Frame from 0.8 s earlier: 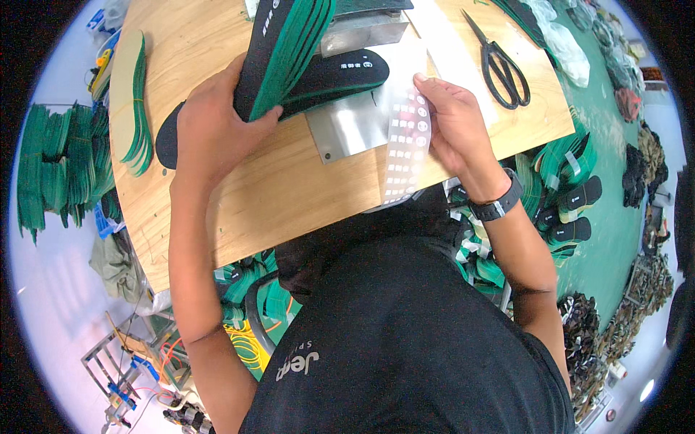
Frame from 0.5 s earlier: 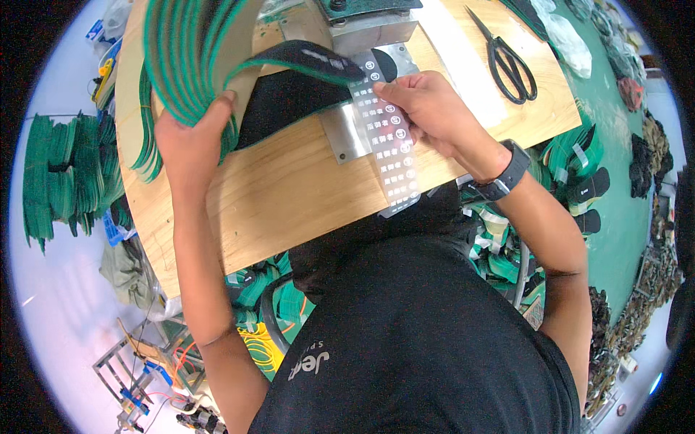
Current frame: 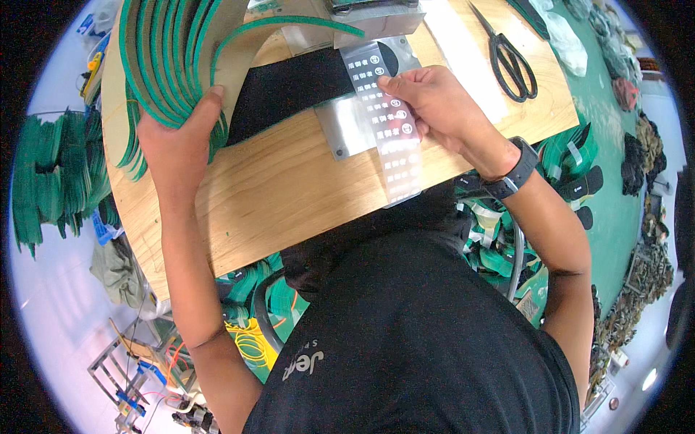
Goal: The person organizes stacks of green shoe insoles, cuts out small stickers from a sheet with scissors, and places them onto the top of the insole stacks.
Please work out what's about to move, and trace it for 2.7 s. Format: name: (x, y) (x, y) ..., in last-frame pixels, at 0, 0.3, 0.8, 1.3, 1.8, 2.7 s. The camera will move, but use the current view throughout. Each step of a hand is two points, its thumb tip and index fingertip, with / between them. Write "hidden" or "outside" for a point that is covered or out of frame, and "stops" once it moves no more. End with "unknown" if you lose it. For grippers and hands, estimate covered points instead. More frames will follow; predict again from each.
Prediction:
stack of green and black insoles: (195, 71) (206, 73) (221, 65) (203, 68) (232, 69) (176, 70)
left hand: (214, 87)/(193, 82) (220, 93)/(201, 85) (227, 93)/(211, 82) (217, 96)/(198, 87) (267, 122)/(246, 79) (197, 107)/(178, 89)

